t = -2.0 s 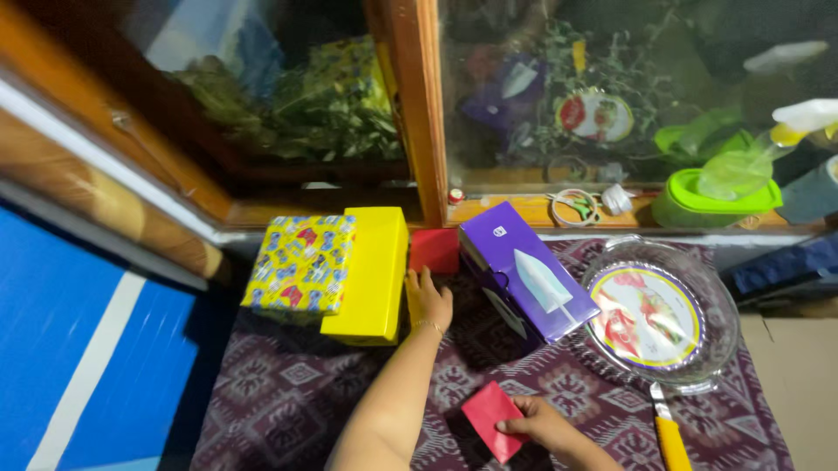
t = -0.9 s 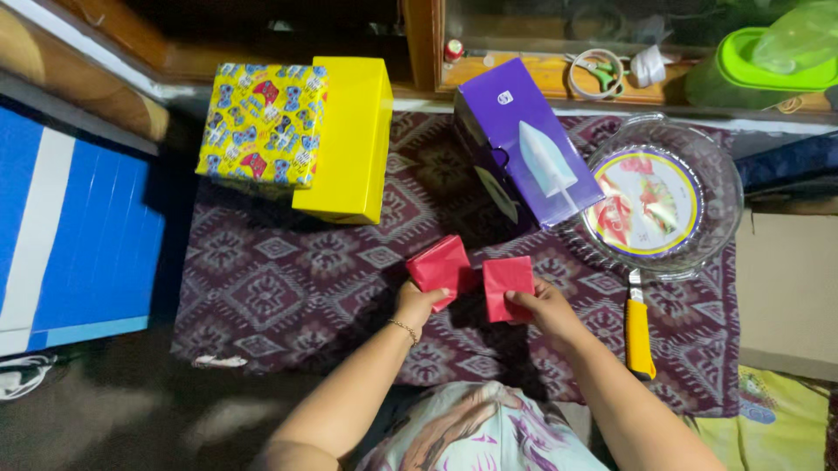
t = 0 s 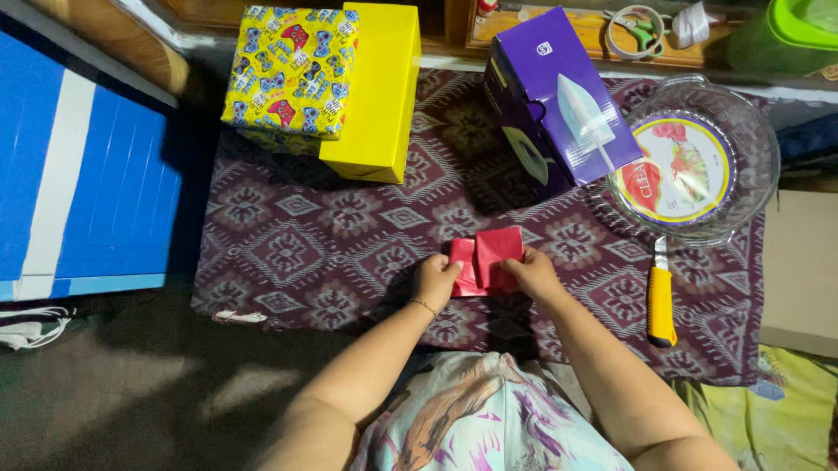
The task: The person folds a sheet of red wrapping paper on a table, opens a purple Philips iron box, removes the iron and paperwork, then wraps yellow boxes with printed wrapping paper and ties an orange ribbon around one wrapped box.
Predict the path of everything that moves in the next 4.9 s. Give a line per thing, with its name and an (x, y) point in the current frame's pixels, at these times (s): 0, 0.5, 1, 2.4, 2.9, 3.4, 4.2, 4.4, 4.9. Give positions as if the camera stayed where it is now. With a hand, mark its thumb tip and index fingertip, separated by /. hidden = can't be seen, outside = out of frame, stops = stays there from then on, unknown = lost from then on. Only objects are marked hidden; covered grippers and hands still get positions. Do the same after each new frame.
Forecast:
folded red paper square: (499, 256) (508, 263) (496, 262) (483, 253) (483, 243) (470, 261) (463, 263) (488, 265) (543, 253)
creased red wrapping paper sheet: (463, 266) (474, 264) (468, 273) (454, 266) (457, 263) (455, 254) (457, 231) (454, 246) (454, 260)
left hand: (463, 258)/(451, 255) (475, 287)/(470, 242) (475, 307)/(467, 242) (440, 282)/(445, 234) (462, 285)/(459, 236) (462, 294)/(460, 234) (458, 301)/(456, 235) (455, 254)/(452, 215) (450, 259)/(458, 221)
right hand: (501, 259)/(498, 252) (507, 268)/(515, 254) (487, 276)/(504, 239) (471, 281)/(469, 246) (469, 270)/(472, 240) (490, 260)/(502, 232) (461, 274)/(471, 265) (506, 267)/(511, 262) (478, 275)/(495, 245)

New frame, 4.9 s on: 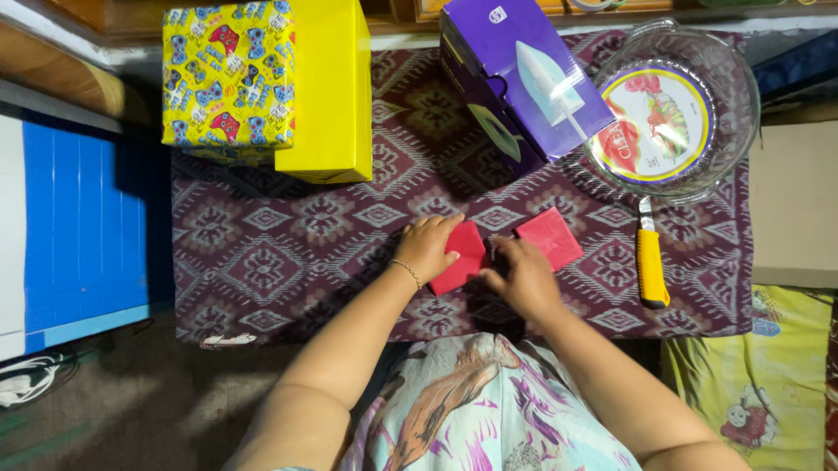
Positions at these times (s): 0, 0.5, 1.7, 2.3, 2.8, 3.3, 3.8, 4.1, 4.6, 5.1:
creased red wrapping paper sheet: (460, 258) (464, 188) (474, 231) (474, 231) (476, 228) (480, 230) (479, 227) (476, 234) (474, 233) (474, 226)
left hand: (455, 257)/(458, 216) (448, 217)/(443, 217) (456, 264)/(449, 243) (455, 264)/(458, 240) (461, 272)/(468, 244) (465, 275)/(468, 238) (460, 278)/(469, 240) (458, 277)/(458, 235) (453, 285)/(465, 252) (454, 249)/(453, 213)
right hand: (487, 271)/(500, 238) (506, 228)/(512, 219) (487, 265)/(492, 254) (487, 262)/(492, 256) (488, 262)/(491, 255) (488, 263)/(493, 259) (464, 307)/(468, 263) (474, 309)/(486, 262) (492, 280)/(481, 252) (493, 250)/(495, 228)

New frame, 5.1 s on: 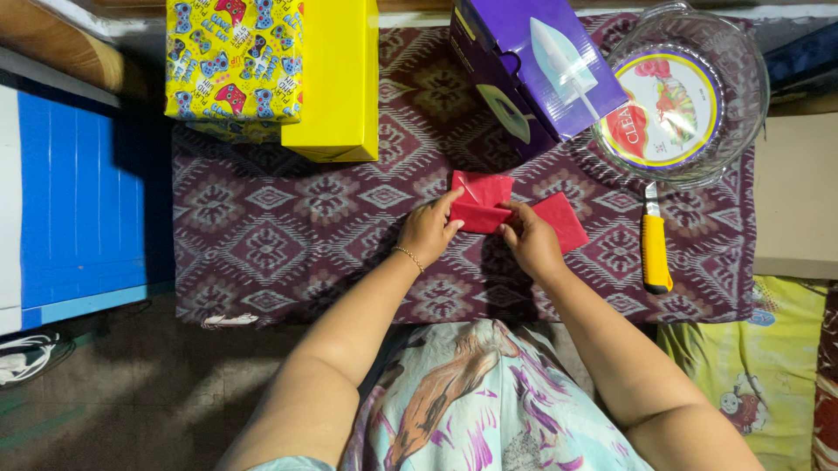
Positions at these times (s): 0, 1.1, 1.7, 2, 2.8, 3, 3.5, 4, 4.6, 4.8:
folded red paper square: (562, 221) (562, 221) (562, 221) (562, 221) (562, 221) (561, 195) (558, 234) (517, 210) (474, 199) (448, 167)
creased red wrapping paper sheet: (481, 203) (478, 201) (478, 209) (484, 207) (483, 221) (543, 205) (553, 211) (534, 205) (491, 198) (463, 170)
left hand: (460, 226)/(460, 190) (458, 239)/(470, 205) (463, 218)/(467, 185) (468, 227)/(470, 187) (481, 245)/(455, 212) (520, 229)/(514, 216) (548, 223)/(531, 207) (527, 228)/(504, 208) (488, 213)/(466, 201) (456, 176)/(446, 163)
right hand: (500, 228)/(502, 205) (490, 236)/(480, 209) (490, 219)/(492, 191) (465, 252)/(473, 205) (497, 233)/(495, 218) (560, 216)/(559, 200) (557, 225)/(562, 202) (538, 229)/(552, 198) (495, 211)/(503, 189) (494, 197)/(505, 169)

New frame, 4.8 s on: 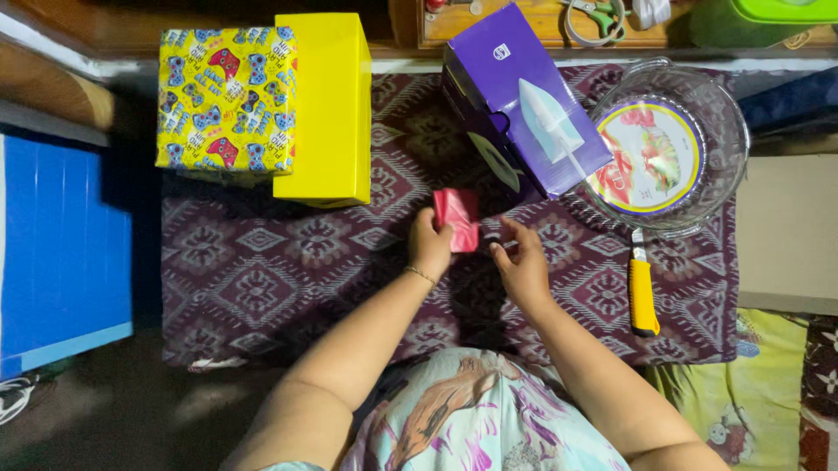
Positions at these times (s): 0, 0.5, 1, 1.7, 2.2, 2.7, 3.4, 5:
creased red wrapping paper sheet: (458, 218) (406, 104) stops
purple Philips iron box: (524, 109) (524, 109) (511, 153) (551, 223) (551, 216) (559, 207) (555, 213) (508, 244)
white and mint iron with cord: hidden hidden hidden (501, 247) (501, 247) (490, 227) (496, 258) (632, 134)
left hand: (451, 219)/(441, 206) (394, 108)/(378, 80) (459, 177)/(440, 141) (499, 274)/(480, 227) (471, 255)/(453, 234) (476, 237)/(463, 181) (449, 175)/(467, 153) outside
right hand: (488, 243)/(499, 216) (520, 202)/(564, 115) (525, 241)/(548, 164) (648, 232)/(632, 215) (591, 249)/(594, 230) (500, 246)/(513, 219) (519, 291)/(530, 251) (650, 119)/(647, 110)

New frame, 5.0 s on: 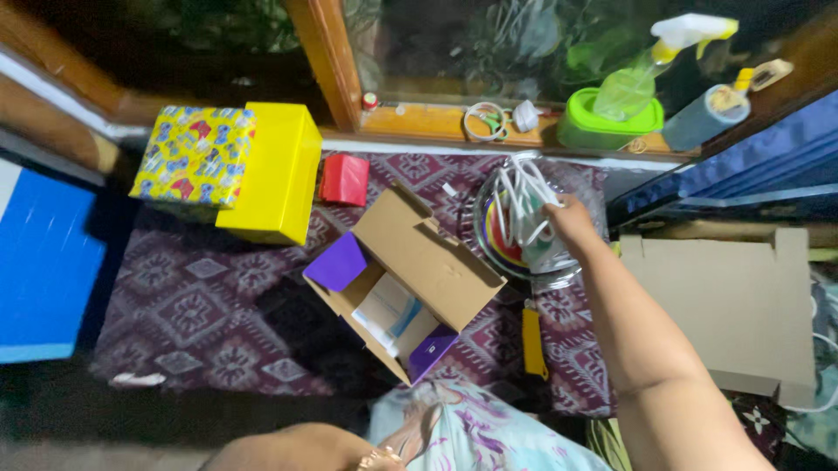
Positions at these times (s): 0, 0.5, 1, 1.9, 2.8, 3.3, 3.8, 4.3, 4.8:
purple Philips iron box: (401, 284) (401, 284) (401, 284) (360, 284) (390, 307) (381, 310) (385, 308) stops
right hand: (540, 204)/(542, 198) (529, 207)/(537, 199) (439, 349)/(441, 313) (427, 311)/(415, 283) (433, 332)/(426, 322) (384, 326)/(408, 270) (394, 325)/(410, 266) (400, 324)/(413, 265) (403, 322)/(410, 265)

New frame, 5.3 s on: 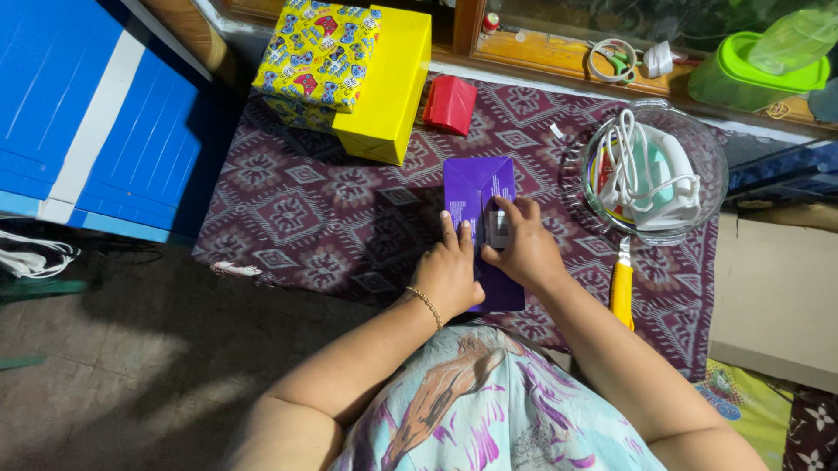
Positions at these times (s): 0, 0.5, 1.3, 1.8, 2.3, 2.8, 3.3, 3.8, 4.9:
left hand: (472, 285)/(460, 221) (465, 284)/(462, 233) (470, 284)/(471, 247) (473, 283)/(466, 245) (474, 279)/(466, 246) (467, 218)/(468, 192) (476, 211)/(466, 201) (479, 227)/(469, 201) (489, 217)/(468, 195)
right hand: (486, 253)/(502, 198) (493, 286)/(502, 215) (493, 286)/(501, 217) (488, 266)/(485, 225) (481, 249)/(487, 221) (481, 246)/(482, 213) (486, 248)/(486, 221) (485, 296)/(483, 277) (480, 320)/(484, 281)

